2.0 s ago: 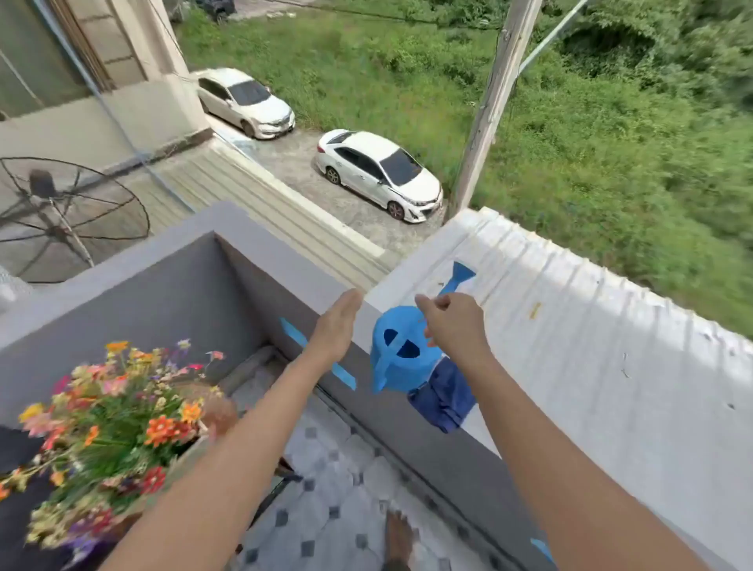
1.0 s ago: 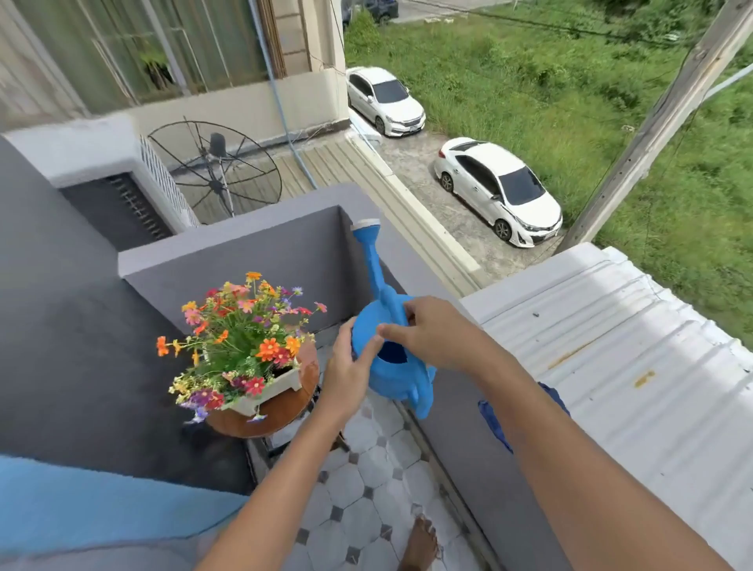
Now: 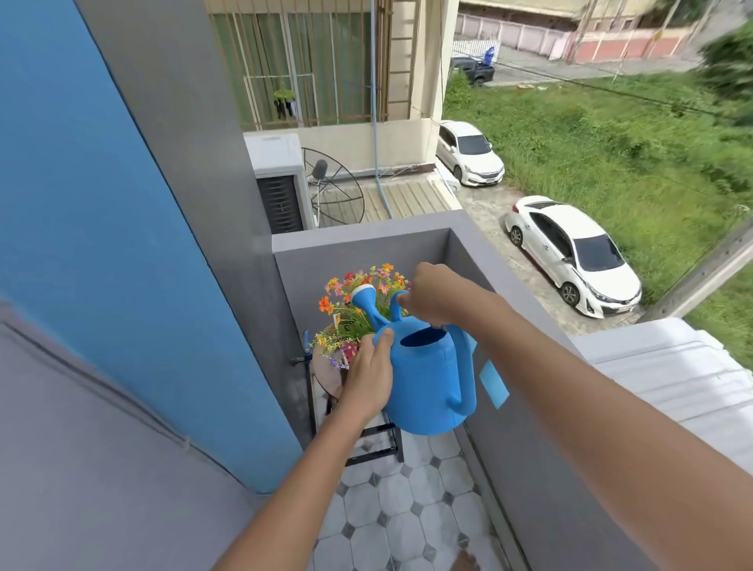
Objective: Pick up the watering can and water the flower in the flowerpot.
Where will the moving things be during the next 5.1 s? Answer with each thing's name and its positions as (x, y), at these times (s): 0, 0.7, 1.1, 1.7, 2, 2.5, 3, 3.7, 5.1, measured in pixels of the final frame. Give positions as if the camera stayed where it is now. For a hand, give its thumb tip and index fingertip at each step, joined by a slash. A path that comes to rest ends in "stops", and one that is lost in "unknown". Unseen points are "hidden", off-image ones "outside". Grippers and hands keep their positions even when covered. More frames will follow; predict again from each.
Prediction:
blue plastic watering can: (424, 374) (422, 362) (440, 352) (486, 353) (457, 353) (432, 395) (449, 413) (478, 405) (490, 349)
left hand: (386, 327)/(394, 340) (386, 316)/(394, 335) (405, 306)/(411, 328) (447, 307)/(452, 328) (419, 307)/(422, 327) (390, 343)/(392, 366) (410, 360)/(413, 383) (443, 349)/(447, 373) (457, 307)/(457, 332)
right hand: (410, 294)/(422, 306) (408, 285)/(419, 294) (424, 279)/(432, 285) (470, 282)/(478, 295) (441, 277)/(450, 294) (403, 307)/(432, 328) (423, 325)/(447, 348) (463, 320)/(484, 346) (475, 275)/(492, 282)

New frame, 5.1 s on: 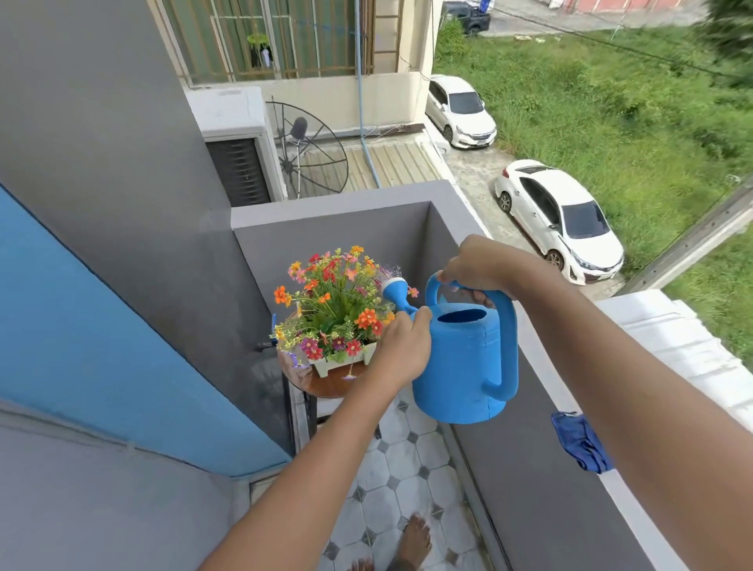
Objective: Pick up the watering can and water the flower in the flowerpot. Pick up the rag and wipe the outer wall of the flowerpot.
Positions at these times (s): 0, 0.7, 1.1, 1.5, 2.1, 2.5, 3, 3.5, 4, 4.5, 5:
blue plastic watering can: (460, 358) (508, 319) (549, 322) (554, 318) (560, 321) stops
dark blue rag: (582, 441) (582, 441) (582, 441) (582, 441) (575, 447) (576, 454) (545, 433) (428, 382) (393, 371) (403, 296) (387, 297)
white flowerpot with colorful flowers: (335, 318) (335, 318) (335, 318) (335, 318) (335, 318) (335, 318) (335, 318) (330, 320) (327, 322) (333, 268) (336, 244)
left hand: (425, 308)/(425, 334) (505, 287)/(496, 291) (555, 286)/(551, 292) (566, 287)/(564, 295) (655, 301)/(658, 296) (592, 430)/(584, 414) (566, 418)/(559, 419) (388, 350)/(391, 354) (357, 343)/(369, 344) (347, 306)/(359, 302) (363, 285)/(376, 285)
right hand: (446, 272)/(464, 282) (536, 275)/(533, 299) (581, 284)/(567, 295) (584, 286)/(572, 300) (641, 387)/(640, 395) (613, 426)/(636, 441) (593, 420)/(593, 421) (451, 340)/(441, 346) (407, 338)/(400, 339) (417, 271)/(411, 285) (405, 287)/(401, 286)

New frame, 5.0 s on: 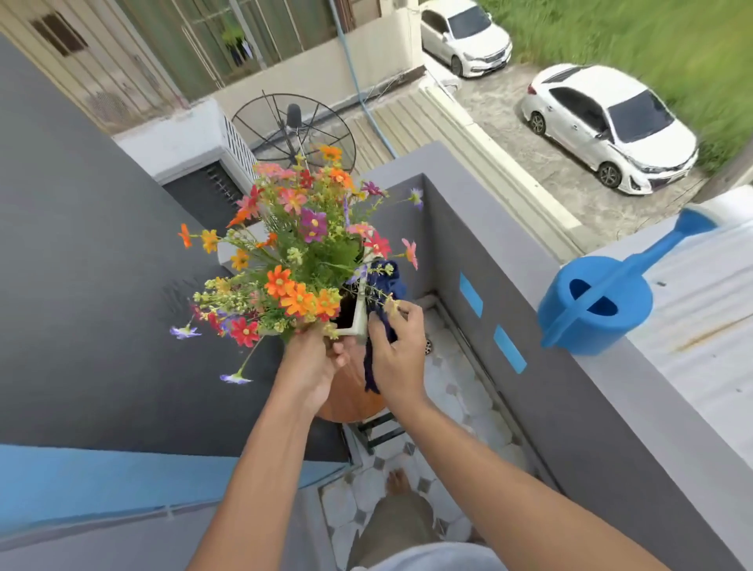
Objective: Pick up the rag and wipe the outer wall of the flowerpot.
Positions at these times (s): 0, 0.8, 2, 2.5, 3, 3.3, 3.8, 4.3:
dark blue rag: (381, 308) (323, 276) (329, 271) (286, 279) (325, 193) (315, 260) (326, 205) hidden
white flowerpot with colorful flowers: (304, 268) (281, 233) (326, 220) (298, 219) (295, 214) (283, 208) (292, 219) (304, 241)
left hand: (325, 327)/(336, 326) (264, 291)/(268, 290) (241, 296)/(251, 288) (277, 265)/(288, 274) (264, 262)/(267, 278) (257, 259)/(255, 269) (229, 273)/(241, 273) (222, 284)/(234, 296)
right hand: (375, 316)/(372, 314) (320, 294)/(319, 287) (330, 228)/(346, 234) (290, 241)/(303, 256) (319, 210)/(320, 211) (303, 280)/(305, 273) (330, 187)/(334, 214) (353, 253)/(338, 260)

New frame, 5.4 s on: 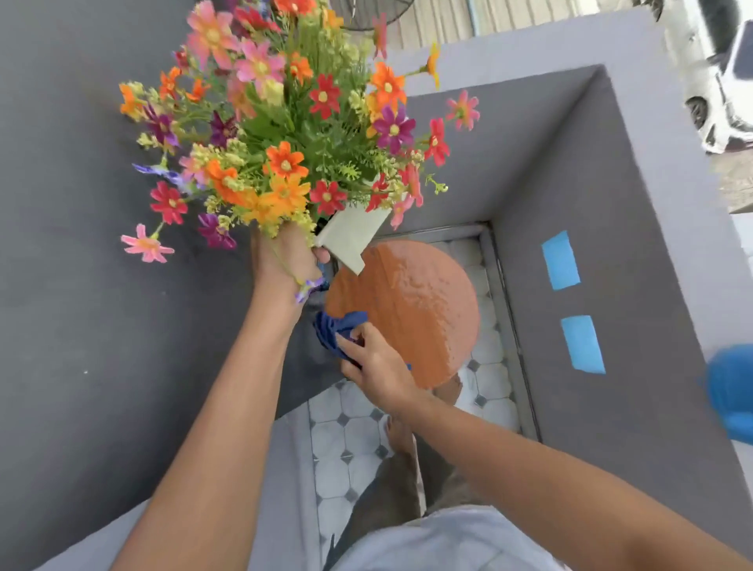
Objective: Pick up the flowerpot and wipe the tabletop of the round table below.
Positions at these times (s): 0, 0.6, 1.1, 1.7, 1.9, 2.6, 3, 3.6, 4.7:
dark blue rag: (342, 333) (399, 233) (334, 335) (411, 286) (343, 354) (426, 312) (428, 331) (439, 371) (369, 279)
white flowerpot with colorful flowers: (294, 141) (286, 156) (292, 156) (309, 159) (298, 165) (308, 167) (304, 167) (307, 170) (292, 164)
left hand: (286, 229)/(295, 230) (283, 216)/(293, 205) (285, 213)/(294, 206) (305, 219)/(320, 210) (298, 225)/(307, 212) (303, 229)/(313, 214) (300, 229)/(317, 218) (303, 231)/(319, 220) (291, 217)/(299, 210)
right hand: (346, 360)/(341, 343) (398, 247)/(397, 228) (342, 352)/(328, 336) (409, 310)/(407, 286) (352, 373)/(339, 358) (426, 339)/(423, 313) (439, 353)/(433, 329) (448, 406)/(439, 373) (366, 301)/(362, 276)

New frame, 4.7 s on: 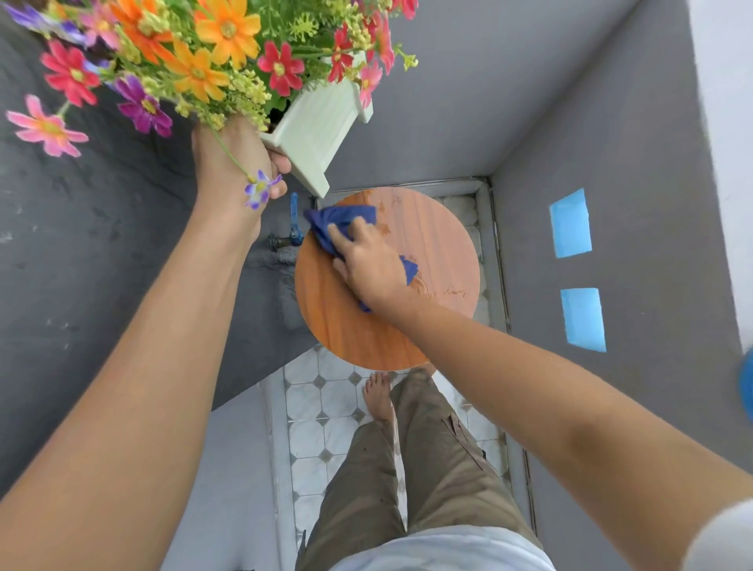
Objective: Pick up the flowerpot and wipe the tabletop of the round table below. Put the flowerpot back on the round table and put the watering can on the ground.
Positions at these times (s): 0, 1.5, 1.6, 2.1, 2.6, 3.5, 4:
blue plastic watering can: (748, 383) (748, 383) (748, 383) (748, 383) (748, 383) outside (706, 332)
dark blue rag: (349, 233) (465, 369) (469, 376) (529, 393) outside outside outside
white flowerpot with colorful flowers: (247, 65) (348, 252) (355, 259) (374, 265) (362, 267) stops
left hand: (239, 137)/(252, 128) (410, 349)/(425, 350) (426, 343)/(447, 339) (464, 339)/(462, 334) outside outside outside
right hand: (344, 259)/(341, 228) (467, 368)/(472, 349) (473, 375)/(476, 357) (535, 387)/(539, 368) outside outside outside

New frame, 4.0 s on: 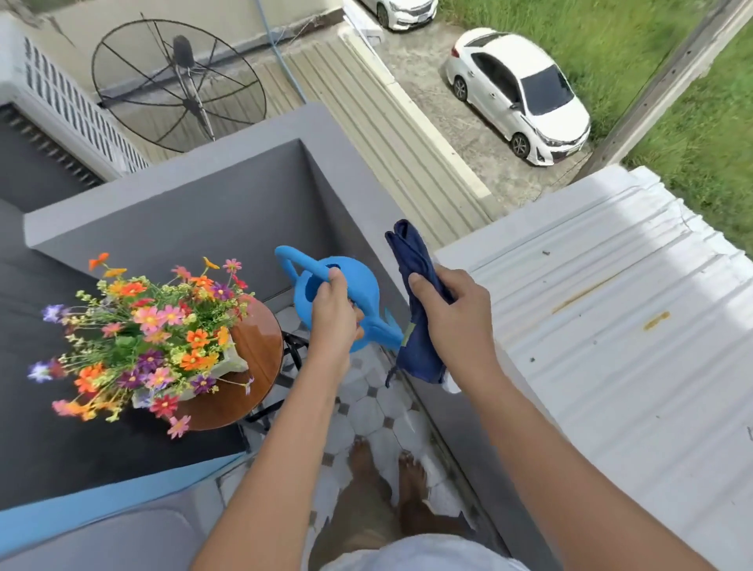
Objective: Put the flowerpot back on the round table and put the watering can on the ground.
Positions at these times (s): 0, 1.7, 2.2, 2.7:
blue plastic watering can: (339, 299) (348, 360) stops
dark blue rag: (419, 304) (367, 373) (361, 369) (357, 368)
right hand: (416, 279)/(410, 287) (373, 378)/(373, 364) (376, 387)/(367, 363) (368, 360)/(375, 356)

